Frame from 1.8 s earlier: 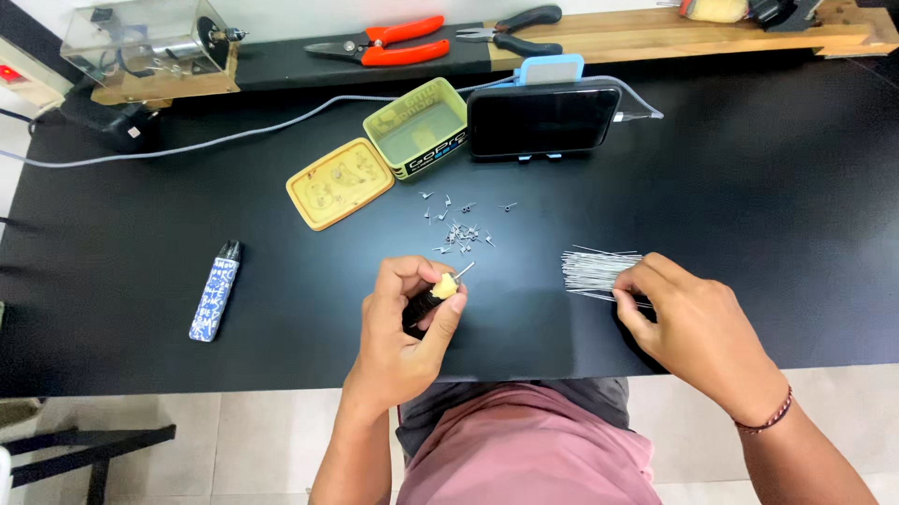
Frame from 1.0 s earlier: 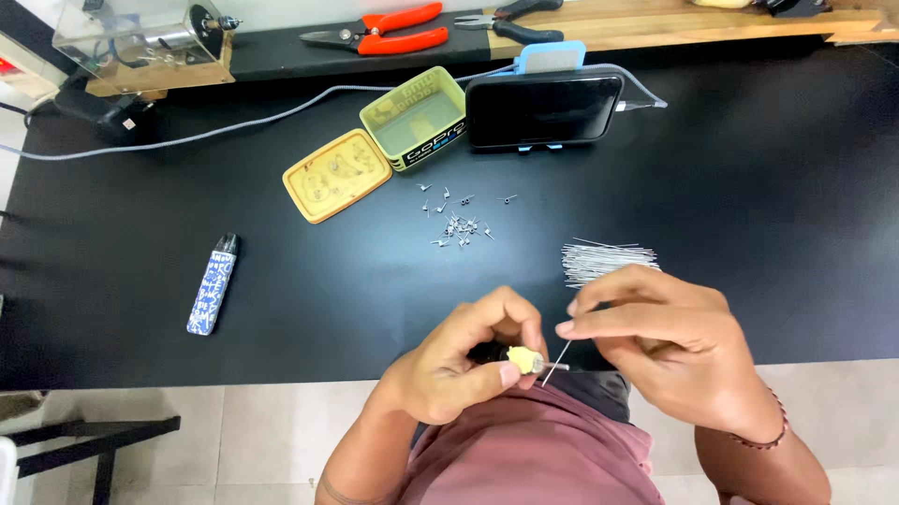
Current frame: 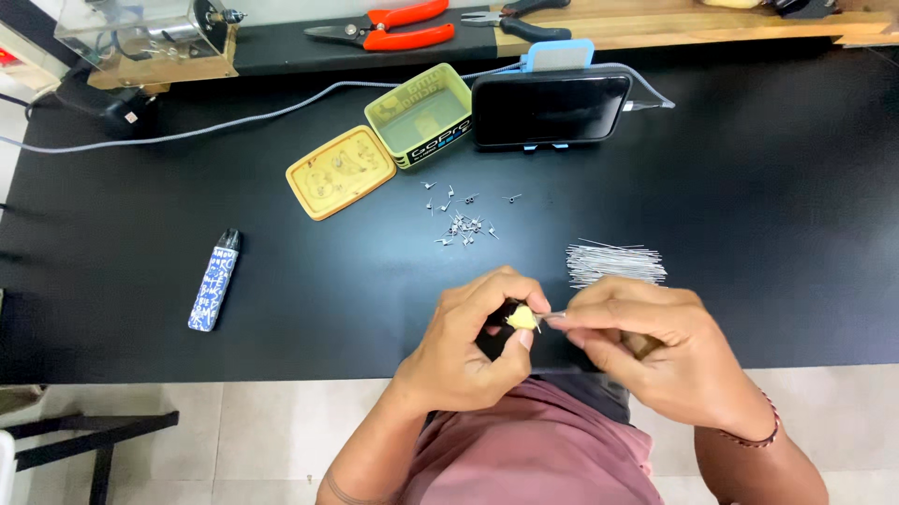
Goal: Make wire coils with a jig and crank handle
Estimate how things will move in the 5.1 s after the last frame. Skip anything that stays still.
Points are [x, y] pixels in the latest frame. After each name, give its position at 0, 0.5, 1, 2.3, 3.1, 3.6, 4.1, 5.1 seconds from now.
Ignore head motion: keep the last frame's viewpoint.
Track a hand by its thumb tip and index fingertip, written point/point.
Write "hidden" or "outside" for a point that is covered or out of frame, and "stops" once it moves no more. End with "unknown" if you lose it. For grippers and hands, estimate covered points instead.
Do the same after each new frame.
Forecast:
black coil jig with yellow tip and metal rod: [517, 317] [519, 309] [527, 305] [533, 303] [527, 296] [510, 291] [460, 260] [468, 287]
yellow crank handle: [635, 341] [593, 294] [568, 300] [571, 296] [568, 289] [603, 284] hidden hidden
thin silver wire piece: [542, 321] [552, 311] hidden [541, 270] [544, 297] [528, 286] hidden hidden
left hand: [524, 332]/[540, 310] [531, 323]/[537, 304] [542, 316]/[544, 296] [536, 308]/[537, 295] [531, 302]/[534, 283] [510, 306]/[508, 282] [462, 272]/[454, 255] [492, 298]/[472, 275]
right hand: [577, 334]/[551, 325] [610, 310]/[613, 298] [587, 310]/[578, 292] [585, 274]/[611, 305] [576, 300]/[576, 282] [622, 281]/[602, 270] [630, 299]/[630, 297] [635, 306]/[640, 310]

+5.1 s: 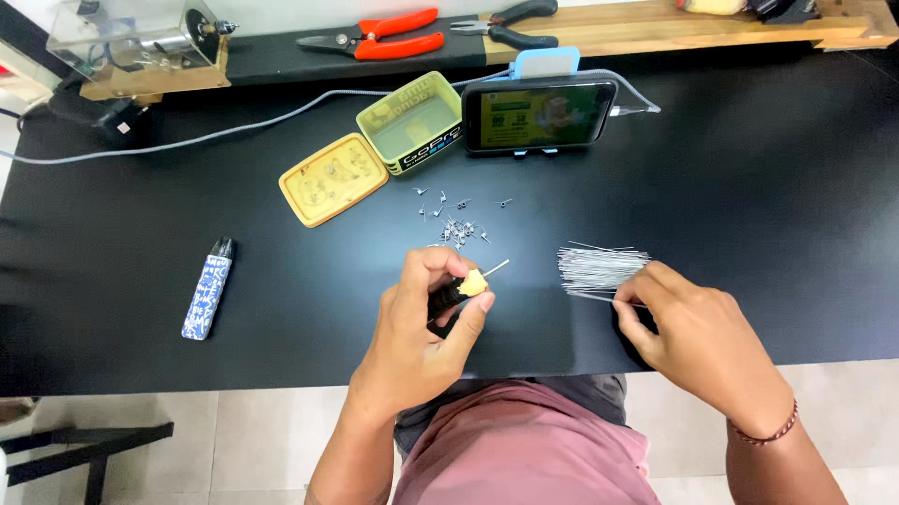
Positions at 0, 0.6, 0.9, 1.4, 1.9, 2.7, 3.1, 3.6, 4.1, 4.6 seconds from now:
black coil jig with yellow tip and metal rod: [461, 289] [523, 360] [522, 358] [511, 310] [518, 306] [541, 309] [545, 308] [541, 307] [542, 303] [528, 301]
yellow crank handle: hidden hidden hidden [626, 346] [581, 294] [571, 302] [577, 300] [572, 298] stops
thin silver wire piece: [596, 296] [562, 359] [558, 342] [548, 329] [551, 308] [547, 281] [546, 269] [545, 278] [545, 287] [544, 296]
left hand: [484, 300]/[464, 277] [532, 369]/[541, 353] [532, 367]/[540, 352] [517, 323]/[532, 304] [532, 320]/[540, 299] [537, 319]/[569, 284] [533, 312]/[569, 288] [534, 314]/[573, 274] [525, 307]/[566, 275] [528, 315]/[532, 293]
right hand: [626, 305]/[631, 309] [594, 316]/[567, 333] [584, 314]/[561, 335] [571, 341]/[540, 317] [588, 318]/[589, 285] [584, 287]/[564, 269] [594, 265]/[593, 317] [590, 271]/[556, 285] [570, 293]/[576, 277] [573, 292]/[570, 288]

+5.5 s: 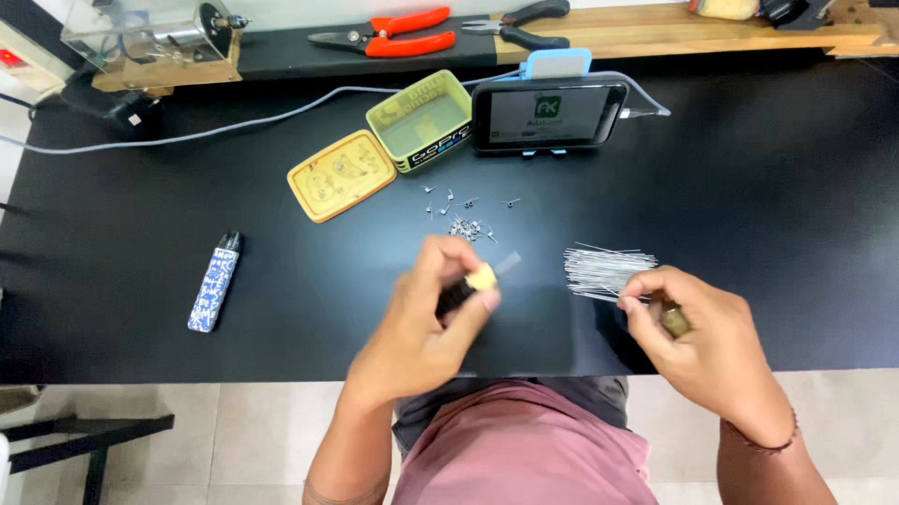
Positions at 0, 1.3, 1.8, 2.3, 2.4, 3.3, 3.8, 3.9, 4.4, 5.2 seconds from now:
black coil jig with yellow tip and metal rod: [471, 285] [528, 313] [534, 309] [539, 308] [539, 308] [547, 308] [547, 303] [553, 309] [553, 307] [503, 280]
yellow crank handle: [674, 321] [638, 342] [606, 295] [591, 300] [582, 303] [584, 303] [583, 300] [587, 302] [586, 296] [641, 284]
thin silver wire piece: [601, 297] [561, 328] [568, 311] [572, 318] [571, 321] [556, 273] [557, 270] [556, 278] hidden hidden
left hand: [490, 295]/[475, 275] [535, 327]/[549, 308] [548, 325]/[554, 301] [554, 321]/[558, 302] [552, 320]/[554, 302] [553, 315]/[546, 302] [549, 309]/[551, 298] [542, 313]/[582, 285] [537, 305]/[582, 279] [497, 287]/[495, 277]
right hand: [637, 306]/[632, 307] [570, 345]/[556, 321] [611, 322]/[622, 285] [599, 321]/[609, 285] [602, 312]/[597, 302] [600, 285]/[611, 312] [596, 275]/[613, 315] [604, 268]/[607, 320] [606, 266]/[570, 279] [631, 286]/[613, 272]

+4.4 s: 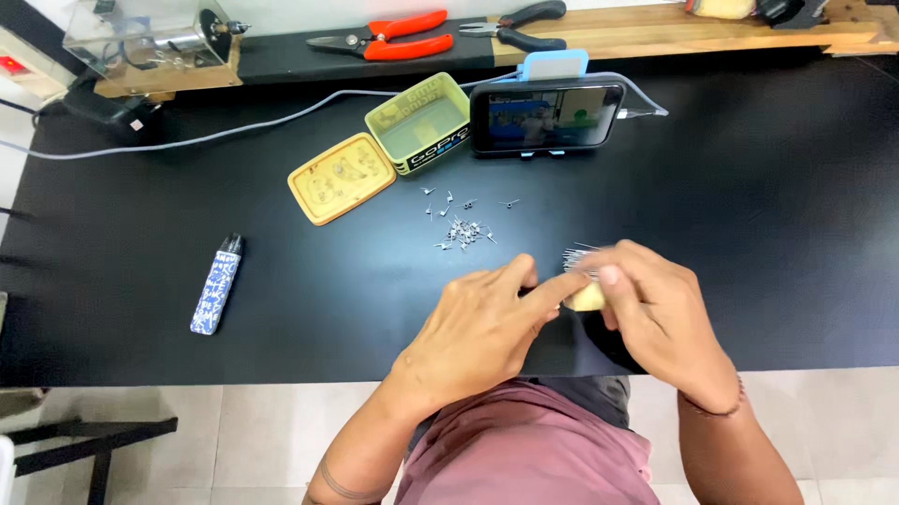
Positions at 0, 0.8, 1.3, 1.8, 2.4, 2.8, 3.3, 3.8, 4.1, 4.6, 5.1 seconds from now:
black coil jig with yellow tip and metal rod: [553, 307] [503, 281] [457, 259] [483, 310] [536, 362] [528, 326] [525, 310] [536, 305] [555, 319] [549, 308] [546, 306]
yellow crank handle: [586, 296] [641, 283] [661, 303] [681, 323] [655, 347] [652, 346] [608, 299] [578, 301] [591, 312] [586, 304] [583, 302]
thin silver wire piece: hidden hidden [603, 299] [599, 299] [567, 353] [553, 326] [560, 317] [568, 321] [565, 275] [559, 271] hidden
left hand: [538, 305]/[582, 279] [498, 288]/[496, 277] [468, 269]/[455, 255] [511, 327]/[502, 297] [543, 369]/[549, 356] [532, 339]/[556, 321] [541, 321]/[545, 302] [548, 318]/[551, 295] [558, 332]/[557, 306] [551, 312]/[547, 304] [543, 311]/[559, 295]
right hand: [606, 266]/[570, 280] [631, 286]/[613, 272] [638, 307]/[636, 308] [640, 307]/[629, 311] [601, 322]/[578, 340] [593, 330]/[569, 331] [612, 323]/[626, 291] [592, 313]/[590, 295] [606, 291]/[628, 323] [601, 280]/[627, 317] [600, 274]/[631, 315]

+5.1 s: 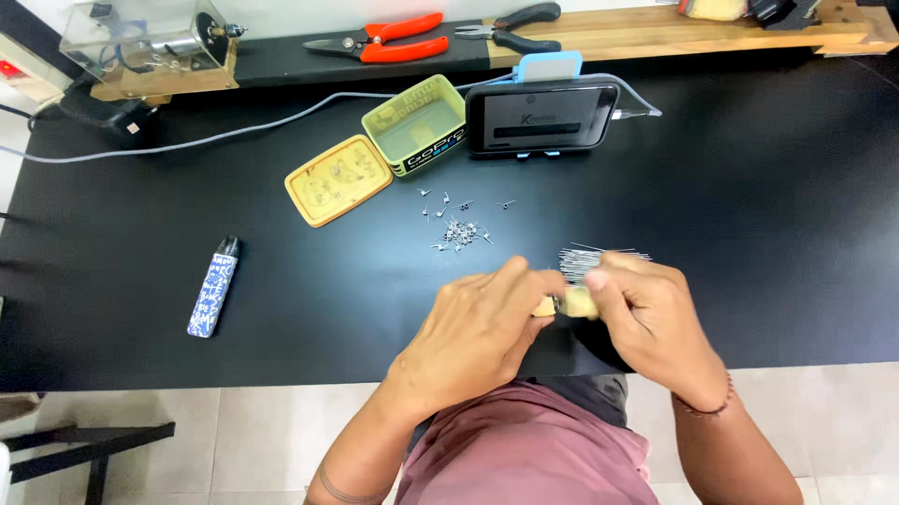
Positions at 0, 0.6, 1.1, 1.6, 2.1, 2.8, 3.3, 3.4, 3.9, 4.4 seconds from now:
black coil jig with yellow tip and metal rod: [542, 306] [544, 305] [533, 302] [440, 255] [485, 302] [533, 359] [526, 320] [523, 314] [524, 305] [532, 305]
yellow crank handle: [579, 302] [572, 295] [573, 297] [624, 309] [679, 322] [648, 343] [638, 346] [636, 346] [598, 293] [573, 299]
thin silver wire piece: hidden hidden hidden [599, 302] [602, 300] [563, 349] [549, 327] [548, 321] [555, 309] [565, 318]
left hand: [539, 310]/[554, 294] [531, 311]/[565, 279] [536, 312]/[538, 292] [427, 265]/[424, 247] [510, 314]/[497, 285] [539, 368]/[547, 352] [534, 331]/[550, 314] [530, 327]/[545, 307] [533, 318]/[541, 300] [544, 316]/[546, 299]
right hand: [596, 273]/[627, 314] [583, 288]/[572, 268] [581, 295]/[579, 292] [621, 314]/[615, 308] [645, 306]/[634, 307] [597, 322]/[570, 339] [578, 336]/[560, 333] [570, 341]/[552, 325] [602, 317]/[615, 293] [588, 308]/[582, 293]

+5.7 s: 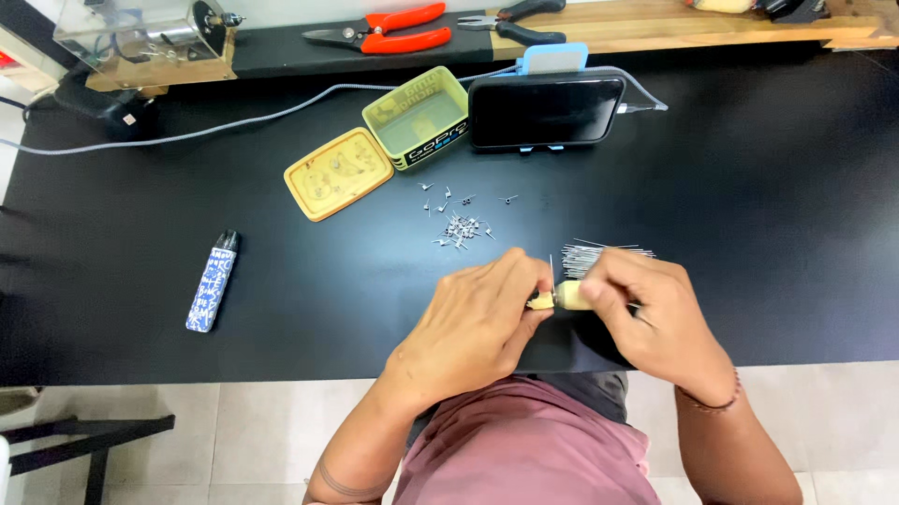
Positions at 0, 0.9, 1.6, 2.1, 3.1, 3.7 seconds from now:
black coil jig with yellow tip and metal rod: [539, 300] [536, 294] [431, 255] [424, 265] stops
yellow crank handle: [575, 295] [573, 288] [658, 250] hidden hidden hidden
left hand: [539, 308]/[536, 294] [535, 299]/[537, 281] [423, 262]/[414, 263] [434, 272]/[421, 260] stops
right hand: [589, 280]/[598, 307] [584, 280]/[586, 296] [622, 242]/[610, 238] [640, 172]/[615, 92] [612, 176]/[557, 120] [613, 176]/[565, 123]

